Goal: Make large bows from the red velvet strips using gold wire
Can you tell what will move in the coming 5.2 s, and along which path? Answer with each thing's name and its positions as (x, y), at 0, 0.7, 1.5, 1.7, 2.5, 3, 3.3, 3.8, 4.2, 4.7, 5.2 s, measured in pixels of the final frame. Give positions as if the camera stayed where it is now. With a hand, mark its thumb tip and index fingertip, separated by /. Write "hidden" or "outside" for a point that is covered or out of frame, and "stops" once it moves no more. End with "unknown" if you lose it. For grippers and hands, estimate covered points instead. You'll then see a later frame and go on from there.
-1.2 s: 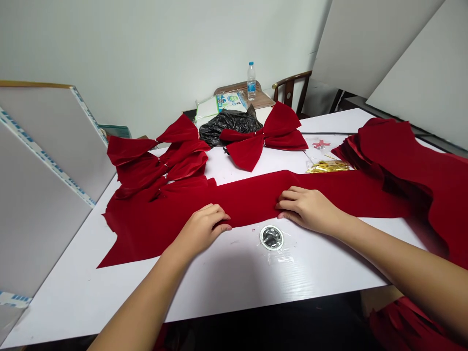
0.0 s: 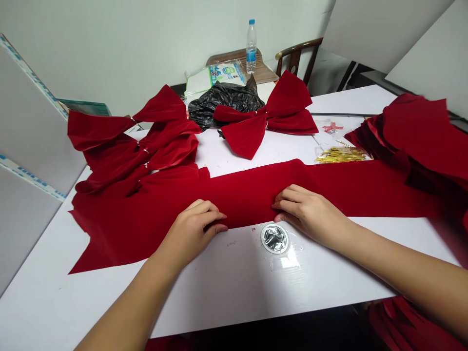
red velvet strip with notched ends: (252, 196) (252, 196) (254, 198) (253, 199) (254, 201) (254, 203) (254, 205) stops
right hand: (274, 213)/(276, 213) (280, 207)/(281, 211) (282, 211)/(281, 215) (282, 211)/(282, 216) (283, 208)/(283, 212) (283, 209)/(284, 214) (284, 209)/(284, 214) (285, 210)/(288, 215) (284, 209)/(287, 214) (284, 209)/(290, 216) (287, 206)/(282, 211)

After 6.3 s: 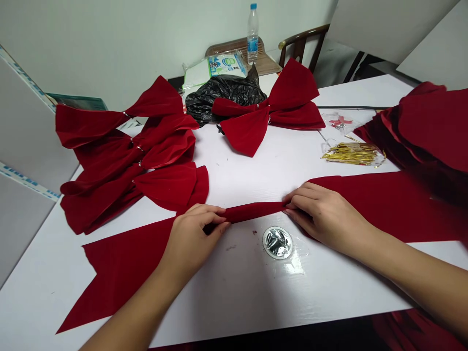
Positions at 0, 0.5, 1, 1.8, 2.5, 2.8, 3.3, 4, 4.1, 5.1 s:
red velvet strip with notched ends: (254, 211) (255, 211) (255, 211) (269, 211) (265, 208) stops
left hand: (226, 221)/(228, 223) (226, 220)/(225, 227) (225, 218)/(219, 229) (262, 217)/(258, 211) (265, 210)/(265, 213) (261, 212)/(259, 215) (258, 211)/(258, 219) (293, 167)/(297, 166) (305, 156)/(312, 156) (315, 140)/(315, 141)
right hand: (288, 208)/(289, 211) (289, 207)/(294, 212) (290, 206)/(300, 212) (288, 208)/(284, 210) (268, 211)/(270, 212) (269, 210)/(268, 213) (272, 208)/(271, 213) (274, 211)/(270, 213) stops

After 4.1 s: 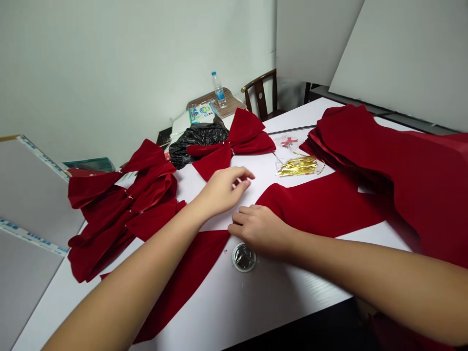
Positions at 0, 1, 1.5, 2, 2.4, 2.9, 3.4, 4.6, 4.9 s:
red velvet strip with notched ends: (232, 231) (232, 230) (232, 229) (232, 227) (235, 215) (234, 221) stops
red velvet bow: (230, 145) (230, 145) (230, 145) (227, 144) (225, 184) (230, 214) (230, 216) (190, 204) (106, 207)
gold wire tie: hidden (274, 162) (261, 178) stops
left hand: (248, 183)/(254, 181) (263, 166)/(263, 166) (249, 178)/(248, 180) (229, 142)/(226, 142) (224, 185)/(225, 185) (225, 221)/(233, 214) (224, 223)/(231, 218) (187, 208)/(184, 203) (109, 214)/(116, 216)
right hand: (240, 231)/(238, 233) (242, 229)/(238, 231) (244, 229)/(238, 230) (242, 227)/(238, 229) (243, 216)/(241, 220) (242, 218)/(238, 221) (239, 221)/(235, 221) (240, 224)/(234, 224) (238, 223)/(236, 226)

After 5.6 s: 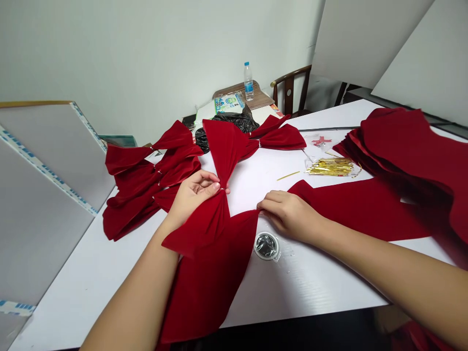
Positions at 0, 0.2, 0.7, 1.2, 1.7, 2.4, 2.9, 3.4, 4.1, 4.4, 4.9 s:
red velvet strip with notched ends: (260, 210) (257, 215) (257, 218) (253, 217) (248, 227) (253, 217) (253, 217) (253, 217) (254, 217) (254, 216) (250, 213)
red velvet bow: (222, 188) (204, 171) (242, 205) (249, 210) (244, 203) (250, 211) (249, 209) (249, 208) (249, 208) (249, 207) (249, 204)
left hand: (224, 184)/(216, 183) (203, 166)/(195, 162) (244, 211)/(250, 200) (246, 211)/(250, 211) (242, 205)/(242, 206) (244, 214)/(247, 214) (243, 214)/(246, 220) (245, 214)/(245, 226) stops
right hand: (264, 210)/(260, 213) (264, 212)/(259, 218) (263, 219)/(259, 222) (259, 215)/(253, 216) (256, 225)/(251, 230) (259, 214)/(255, 214) (258, 213)/(258, 216) (260, 213)/(258, 218) (260, 215)/(257, 218) (261, 214)/(259, 219) (254, 208)/(249, 207)

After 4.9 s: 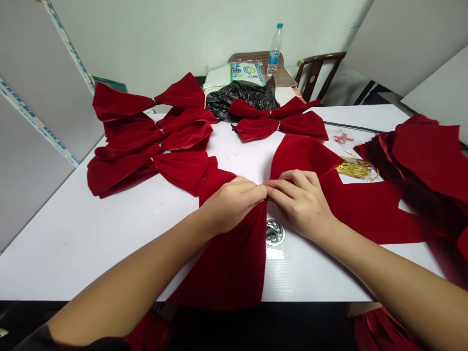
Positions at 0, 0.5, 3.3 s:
red velvet strip with notched ends: (266, 195) (288, 166) (421, 77)
red velvet bow: (267, 185) (285, 157) hidden
left hand: (262, 195)/(260, 207) (261, 194)/(264, 194) (305, 252)/(286, 253)
right hand: (271, 191)/(264, 188) (295, 158)/(285, 160) unknown

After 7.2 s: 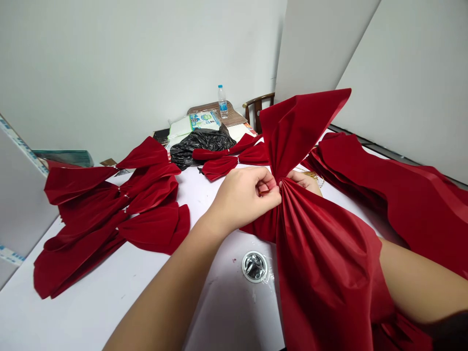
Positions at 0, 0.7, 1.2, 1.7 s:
left hand: (271, 193)/(273, 197) (274, 184)/(274, 188) stops

